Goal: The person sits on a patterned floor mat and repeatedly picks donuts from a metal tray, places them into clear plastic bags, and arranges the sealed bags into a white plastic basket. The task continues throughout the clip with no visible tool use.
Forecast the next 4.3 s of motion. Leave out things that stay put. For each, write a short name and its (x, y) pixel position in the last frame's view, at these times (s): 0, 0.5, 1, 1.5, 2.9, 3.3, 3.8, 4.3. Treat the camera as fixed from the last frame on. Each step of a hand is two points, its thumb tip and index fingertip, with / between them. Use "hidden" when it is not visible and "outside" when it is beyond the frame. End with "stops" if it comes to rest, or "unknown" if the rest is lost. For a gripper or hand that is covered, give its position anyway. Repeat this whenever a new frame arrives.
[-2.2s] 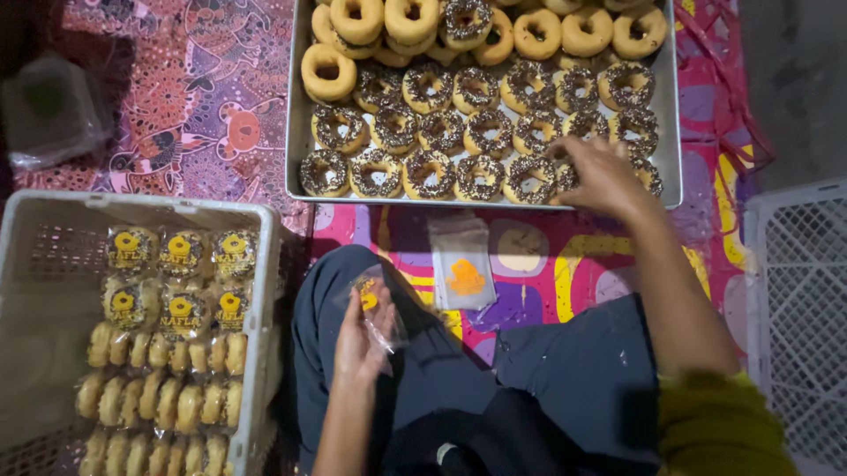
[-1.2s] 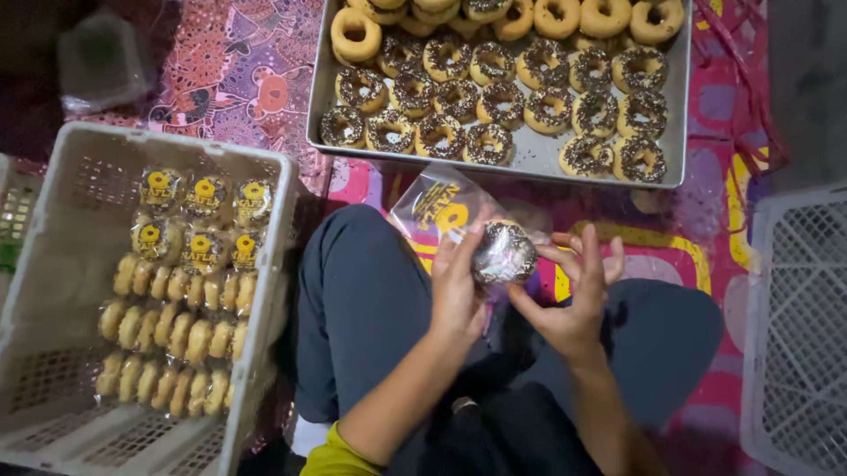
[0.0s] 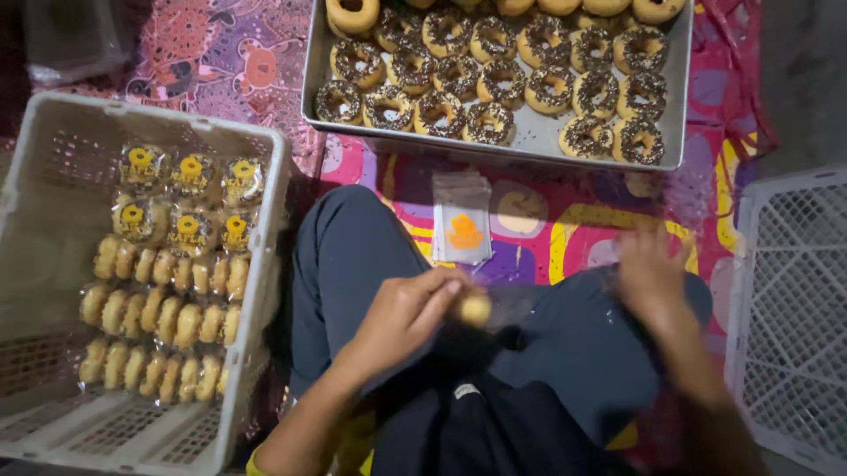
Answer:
chocolate sprinkle donut: (472, 308) (460, 313) (379, 286) (539, 222) (534, 214) stops
clear bag with yellow logo: (472, 305) (460, 316) (380, 286) (536, 221) (532, 214) stops
chocolate sprinkle donut: (549, 90) (549, 90) (549, 90) (549, 90) (549, 90) (549, 90) (523, 207) (506, 213)
clear bag with yellow logo: hidden hidden hidden hidden (468, 183) (420, 167) (450, 158) (487, 196)
left hand: (464, 290)/(478, 286) (438, 256)/(451, 255) (358, 309)/(355, 308) (454, 247)/(436, 208) (441, 204)/(428, 183) (405, 176)/(432, 172) (421, 166)/(451, 158) (490, 208)/(498, 196)
right hand: (601, 278)/(610, 232) (473, 261)/(464, 259) (409, 286)/(410, 290) (546, 219)/(563, 223) (531, 208)/(522, 198) (524, 133)/(570, 59) (509, 238)/(606, 161) (502, 247)/(581, 190)

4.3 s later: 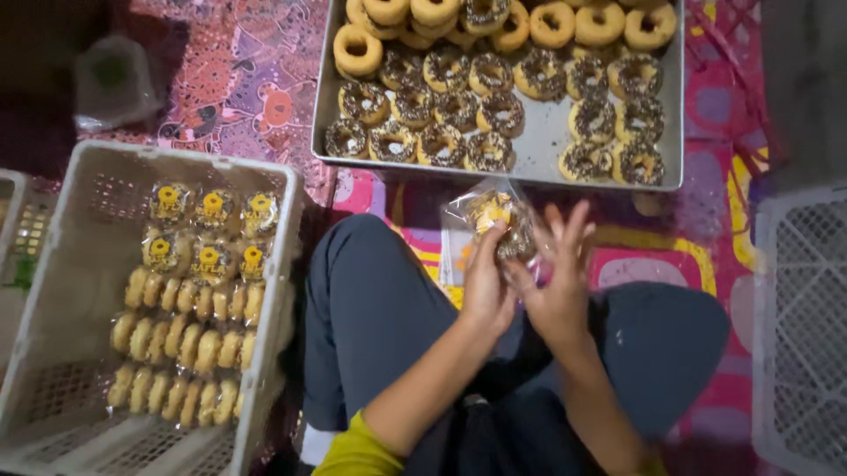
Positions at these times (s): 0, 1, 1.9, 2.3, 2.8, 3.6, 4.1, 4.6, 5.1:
chocolate sprinkle donut: (510, 234) (528, 348) (393, 288) (453, 293) (515, 237) stops
clear bag with yellow logo: (487, 218) (528, 345) (393, 286) (453, 293) (515, 237) stops
chocolate sprinkle donut: (540, 74) (540, 74) (540, 74) (540, 74) (540, 74) (540, 74) (529, 171) (522, 249) (515, 251)
clear bag with yellow logo: hidden hidden hidden hidden (467, 267) (404, 232) (430, 201) (467, 215) (481, 227)
left hand: (495, 230)/(503, 218) (516, 340)/(527, 331) (373, 316)/(371, 317) (414, 331)/(407, 303) (457, 274)/(448, 227) (385, 218)/(408, 212) (406, 192)/(427, 190) (442, 217)/(465, 206) (499, 227)/(509, 214)
right hand: (508, 268)/(581, 209) (602, 291)/(620, 269) (427, 297)/(425, 291) (475, 288)/(476, 273) (454, 238)/(462, 239) (513, 116)/(554, 53) (514, 209)/(607, 120) (518, 275)/(590, 218) (503, 290)/(580, 207)

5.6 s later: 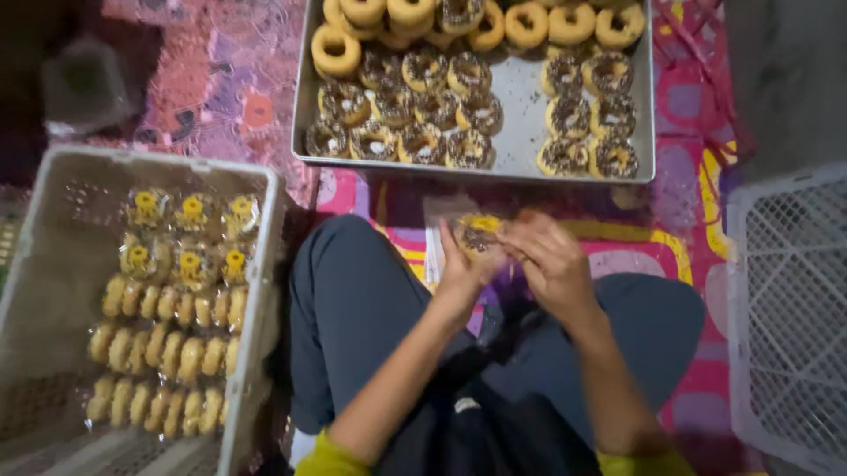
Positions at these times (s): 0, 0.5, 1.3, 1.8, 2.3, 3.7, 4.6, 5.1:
chocolate sprinkle donut: (535, 234) (535, 234) (535, 234) (535, 234) (535, 234) (285, 338) (230, 371) (193, 394)
clear bag with yellow logo: (534, 234) (534, 234) (534, 234) (534, 234) (534, 234) (285, 339) (230, 371) (193, 394)
chocolate sprinkle donut: (505, 239) (505, 239) (505, 239) (505, 239) (505, 239) (194, 346) (158, 326) (158, 326)
clear bag with yellow logo: (505, 239) (505, 239) (505, 239) (505, 239) (505, 239) (194, 346) (158, 326) (158, 326)
chocolate sprinkle donut: (479, 238) (513, 333) (417, 295) (367, 319) (250, 353) (239, 335) stops
clear bag with yellow logo: (479, 235) (513, 326) (418, 296) (368, 319) (250, 353) (239, 335) stops
left hand: (479, 240)/(481, 230) (498, 312)/(504, 300) (388, 281)/(393, 276) (357, 332)/(346, 317) (239, 351)/(223, 339) (196, 363)/(169, 340) (289, 429)/(280, 407) (154, 413)/(149, 386)
right hand: (521, 263)/(506, 240) (534, 306)/(541, 291) (442, 267)/(433, 264) (400, 335)/(409, 299) (447, 305)/(423, 310) (435, 371)/(428, 332) (444, 383)/(438, 360) (440, 384)/(434, 363)

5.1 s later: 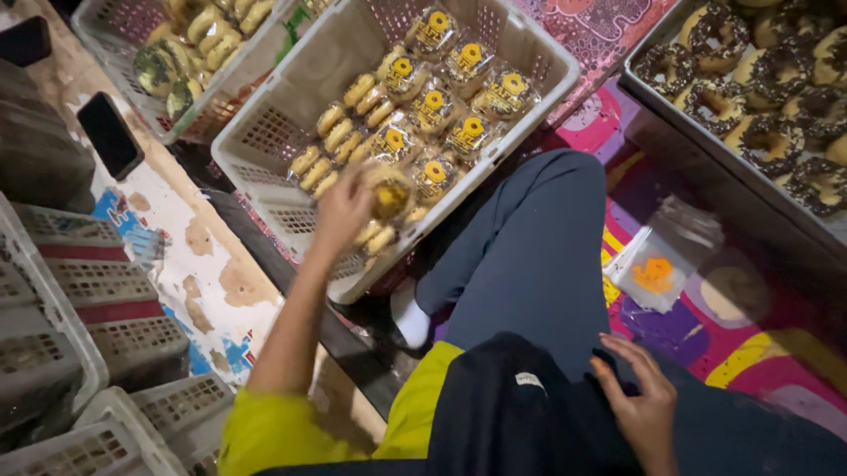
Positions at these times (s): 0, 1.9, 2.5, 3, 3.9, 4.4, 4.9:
chocolate sprinkle donut: (386, 193) (419, 144) stops
clear bag with yellow logo: (386, 193) (419, 144) stops
stack of clear plastic bags: (664, 255) (664, 255) (664, 255) (664, 255) (649, 269) (658, 269) (692, 330)
left hand: (364, 186)/(368, 163) (573, 228)/(635, 155) (721, 348)/(813, 298) (733, 333)/(794, 279) (633, 263)/(631, 234) (635, 258)/(637, 235) (657, 216)/(644, 203)
right hand: (597, 361)/(608, 340) outside outside outside (747, 320)/(745, 320) (671, 273)/(682, 279) (694, 351)/(700, 365)

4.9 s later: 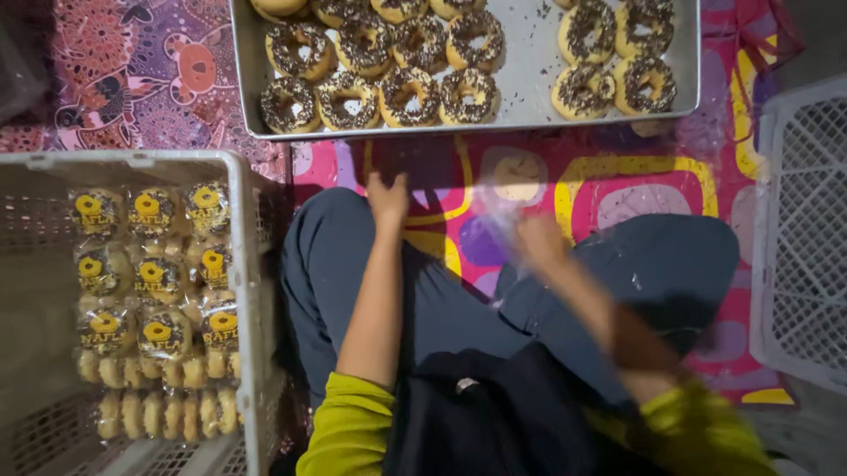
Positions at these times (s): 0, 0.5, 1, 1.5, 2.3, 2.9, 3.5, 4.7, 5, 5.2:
chocolate sprinkle donut: (644, 86) (644, 86) (644, 86) (644, 86) (644, 86) (644, 86) (627, 57) (621, 71) (510, 248) (510, 245)
clear bag with yellow logo: hidden hidden hidden hidden hidden (429, 202) (379, 197) (415, 175) (450, 168) (475, 188)
stack of clear plastic bags: (503, 218) (488, 212) (409, 218) (494, 185) (451, 174) (450, 185) stops
left hand: (401, 174)/(385, 171) (382, 164)/(373, 159) (371, 162)/(360, 152) (406, 163)/(394, 168) (439, 203)/(425, 171) (416, 186)/(380, 159) (356, 186)/(381, 178) (393, 170)/(422, 161) (435, 157)/(465, 147) (490, 197)/(502, 173)
right hand: (515, 234)/(527, 237) (520, 221)/(525, 221) (426, 224)/(425, 220) (507, 179)/(518, 182) (457, 191)/(465, 167) (436, 196)/(425, 188) (622, 50)/(637, 45) (656, 85)/(617, 63) (548, 243)/(502, 221) (540, 233)/(509, 216)

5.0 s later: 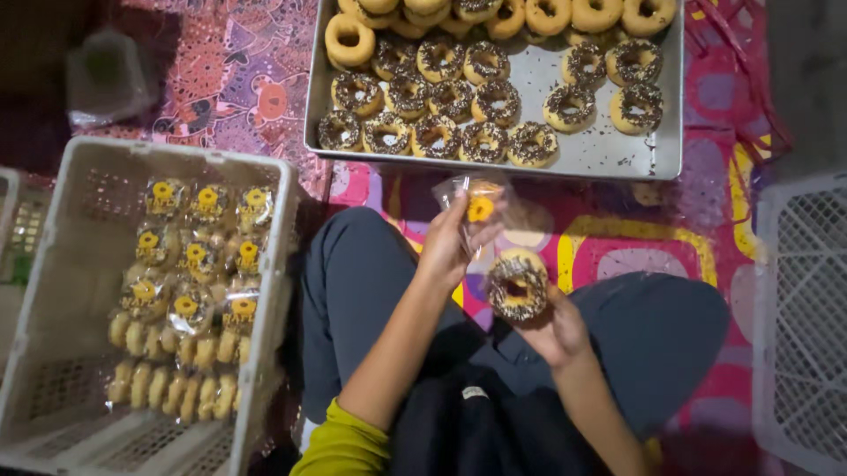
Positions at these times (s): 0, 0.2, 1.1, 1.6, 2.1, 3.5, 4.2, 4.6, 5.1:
chocolate sprinkle donut: (517, 286) (519, 287) (524, 331) (467, 394) (470, 353) (539, 220) stops
clear bag with yellow logo: (474, 208) (493, 229) (525, 319) (475, 401) (468, 357) (539, 220) stops
chocolate sprinkle donut: (637, 107) (637, 107) (637, 107) (637, 107) (637, 107) (637, 107) (637, 107) (647, 106) (528, 296)
clear bag with yellow logo: hidden hidden hidden hidden hidden (482, 255) (429, 255) (425, 256) (478, 232)
left hand: (462, 194)/(488, 191) (502, 228)/(516, 212) (510, 284)/(520, 279) (471, 352)/(479, 354) (445, 298)/(457, 296) (471, 264)/(456, 225) (410, 229)/(428, 229) (400, 224)/(424, 221) (450, 216)/(477, 209)
right hand: (551, 282)/(514, 261) (547, 275)/(521, 259) (561, 290)/(553, 272) (597, 334)/(614, 270) (490, 304)/(471, 296) (464, 223)/(467, 214) (532, 244)/(527, 218) (622, 138)/(686, 53) (523, 317)/(611, 265)

